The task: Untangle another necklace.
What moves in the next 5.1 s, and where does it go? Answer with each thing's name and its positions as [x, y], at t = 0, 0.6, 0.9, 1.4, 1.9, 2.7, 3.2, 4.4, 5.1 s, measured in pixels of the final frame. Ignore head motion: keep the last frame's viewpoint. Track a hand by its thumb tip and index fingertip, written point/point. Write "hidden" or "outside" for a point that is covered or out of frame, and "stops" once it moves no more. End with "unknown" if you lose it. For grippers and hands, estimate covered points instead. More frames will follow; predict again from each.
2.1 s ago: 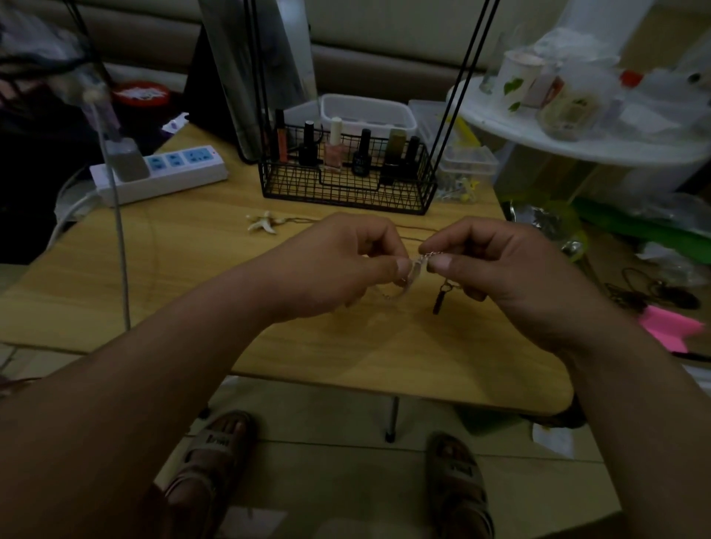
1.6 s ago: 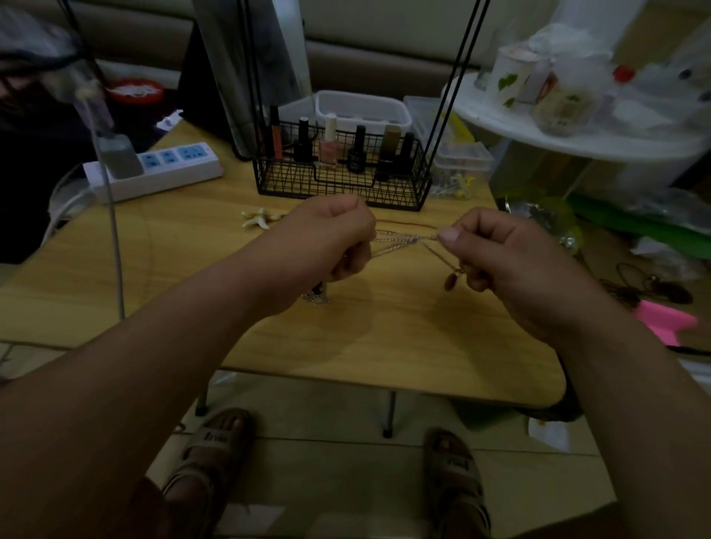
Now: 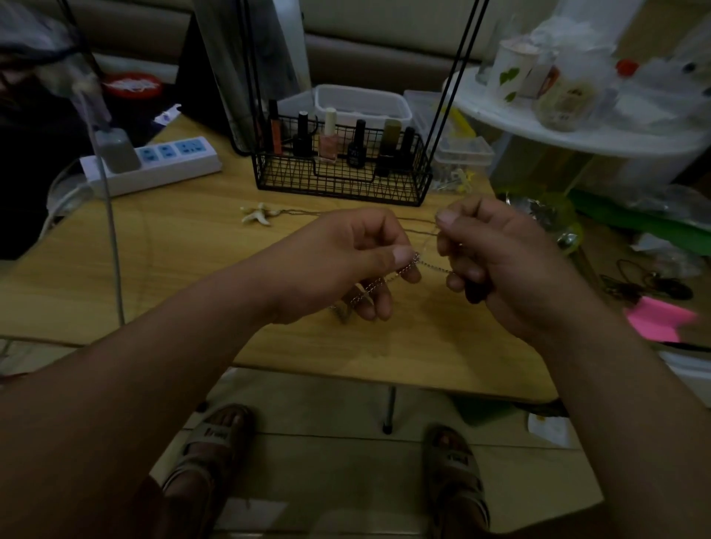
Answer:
silver chain necklace with dark red pendant: [416, 259] [398, 237] [403, 239] [405, 249] [398, 253] [406, 240] [402, 251] [407, 251] [396, 245]
left hand: [401, 256]/[397, 264] [385, 217]/[384, 228] [382, 217]/[382, 217] [398, 248]/[395, 253] [393, 252]/[391, 254] [397, 245]/[395, 242] [391, 242]/[390, 252] [400, 255]/[396, 250] [388, 231]/[389, 249]
right hand: [439, 217]/[442, 223] [410, 237]/[400, 235] [414, 233]/[405, 242] [408, 245]/[406, 252] [400, 247]/[401, 255] [417, 232]/[409, 243] [411, 236]/[402, 248] [411, 243]/[411, 251] [401, 253]/[399, 254]

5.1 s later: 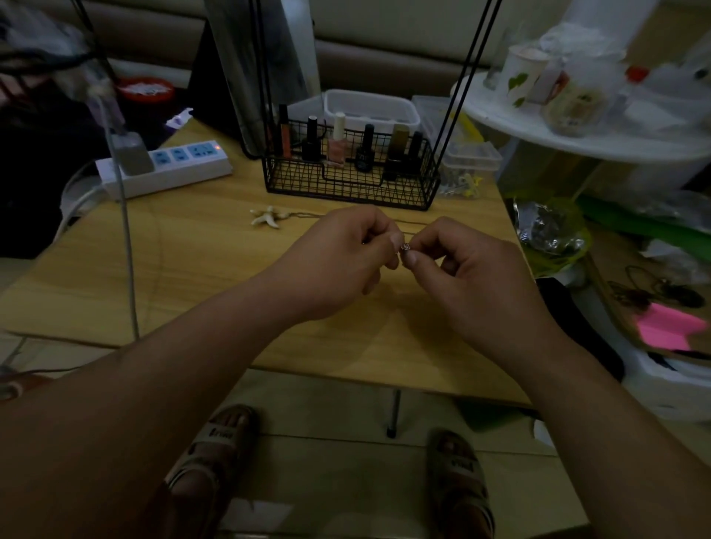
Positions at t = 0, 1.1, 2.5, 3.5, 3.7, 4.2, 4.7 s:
silver chain necklace with dark red pendant: [404, 249] [409, 250] [413, 253] [403, 247] [412, 243] [414, 246] [425, 253]
left hand: [396, 235]/[397, 253] [397, 243]/[397, 251] [403, 248]/[401, 255] [390, 231]/[393, 234] [403, 249]/[402, 243] [408, 252]/[405, 248] [414, 261]/[402, 247]
right hand: [409, 257]/[407, 258] [421, 255]/[416, 250] [421, 242]/[409, 254] [419, 247]/[414, 249] [423, 243]/[413, 240] [427, 244]/[426, 247] [430, 225]/[419, 250]

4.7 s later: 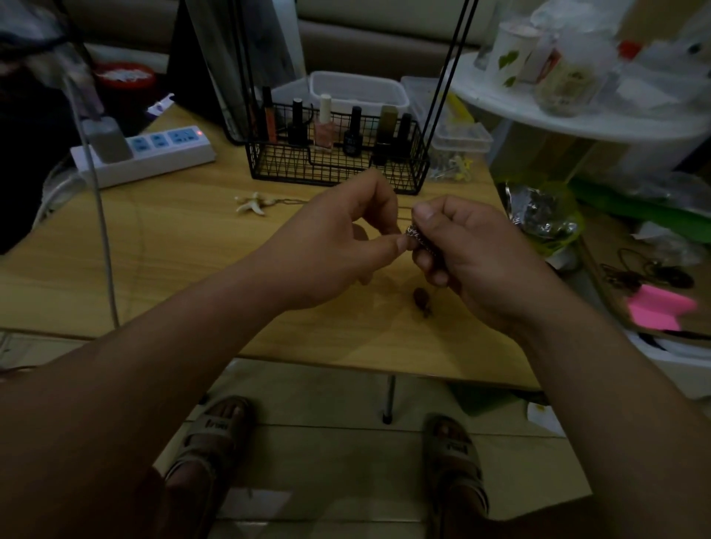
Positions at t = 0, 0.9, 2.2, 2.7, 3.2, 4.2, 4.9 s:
silver chain necklace with dark red pendant: [412, 236] [413, 242] [382, 256] [387, 247] [380, 240] [385, 225] [410, 232]
left hand: [401, 244]/[389, 230] [404, 241]/[397, 246] [378, 238]/[392, 220] [379, 235]/[378, 241] [375, 224]/[383, 236] [372, 224]/[359, 218] [386, 251]/[390, 253]
right hand: [417, 207]/[406, 232] [409, 213]/[404, 232] [391, 244]/[389, 247] [395, 241]/[397, 243] [393, 232]/[388, 237] [413, 230]/[423, 246] [474, 176]/[467, 207]

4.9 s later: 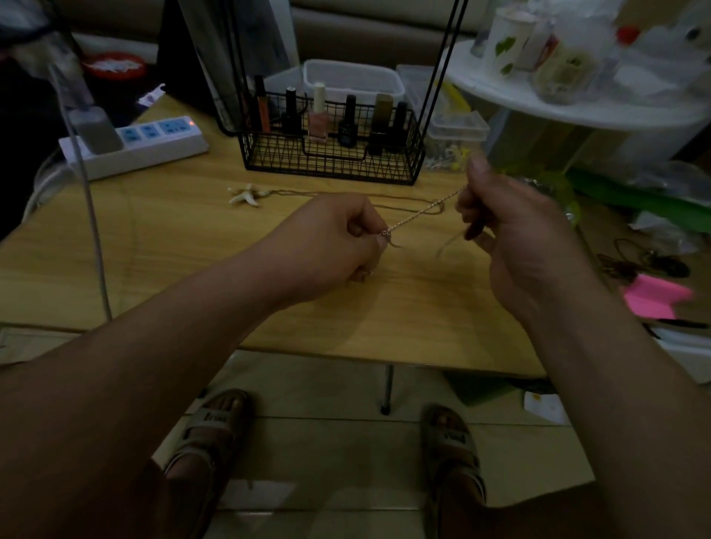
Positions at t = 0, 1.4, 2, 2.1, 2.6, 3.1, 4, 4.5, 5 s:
silver chain necklace with dark red pendant: [405, 221] [363, 247] [393, 222] [397, 218] [396, 224] [407, 230] [404, 273] [406, 227] [406, 227]
left hand: [382, 240]/[385, 243] [377, 200]/[384, 209] [369, 173]/[371, 197] [366, 178]/[368, 198] [381, 215]/[385, 224] [392, 232]/[398, 245] [383, 206]/[389, 225] [388, 215]/[392, 235] [391, 215]/[392, 229]
right hand: [469, 163]/[463, 194] [372, 271]/[373, 276] [412, 238]/[400, 249] [413, 232]/[400, 242] [448, 197]/[435, 201] [476, 183]/[464, 192] [500, 176]/[492, 187] [421, 230]/[411, 230] [413, 220]/[410, 232]

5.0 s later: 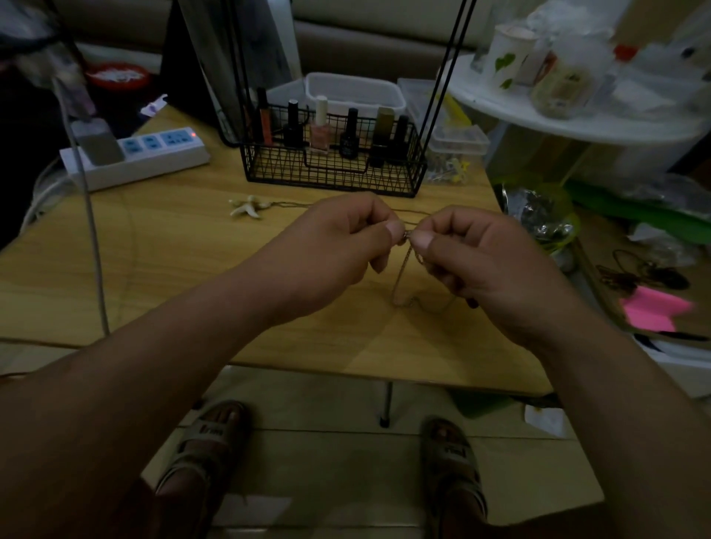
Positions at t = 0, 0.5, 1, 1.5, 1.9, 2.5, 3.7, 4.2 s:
silver chain necklace with dark red pendant: [409, 242] [408, 241] [400, 247] [404, 249] [407, 250] [401, 253] [384, 265] [387, 260]
left hand: [394, 230]/[395, 245] [398, 239]/[396, 245] [395, 240]/[393, 247] [396, 249]/[394, 252] [392, 244]/[396, 258] [395, 254]/[393, 259] [386, 243]/[383, 245] [386, 243]/[380, 248]
right hand: [416, 236]/[413, 247] [424, 241]/[411, 234] [407, 246]/[407, 245] [408, 251]/[413, 248] [413, 253]/[412, 256] [410, 242]/[401, 255] [394, 245]/[387, 251] [395, 242]/[393, 249]

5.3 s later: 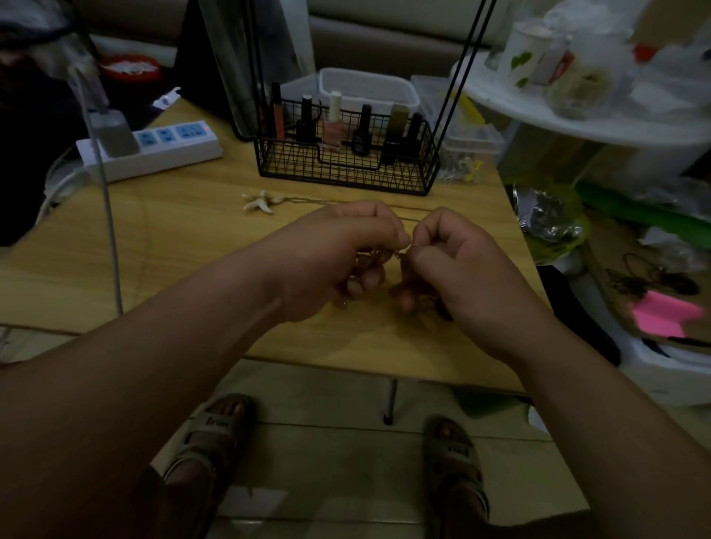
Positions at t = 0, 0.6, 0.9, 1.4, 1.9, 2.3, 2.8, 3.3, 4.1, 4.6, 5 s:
silver chain necklace with dark red pendant: [401, 251] [405, 263] [412, 248] [414, 245] [412, 249] [410, 254] [399, 269] [431, 240] [423, 240] [410, 214] [407, 205]
left hand: [402, 244]/[400, 247] [402, 242]/[397, 256] [401, 236]/[405, 246] [395, 238]/[400, 240] [381, 224]/[389, 233] [381, 224]/[380, 231] [388, 232]/[385, 238] [377, 210]/[376, 218] [380, 195]/[366, 233] [326, 141]/[308, 174] [320, 132]/[338, 152]
right hand: [411, 255]/[412, 258] [411, 246]/[418, 249] [412, 241]/[426, 243] [420, 247]/[415, 241] [432, 231]/[445, 246] [434, 219]/[429, 239] [395, 269]/[378, 258] [459, 200]/[455, 208] [457, 212]/[437, 213] [446, 225]/[430, 236] [443, 226]/[435, 251]

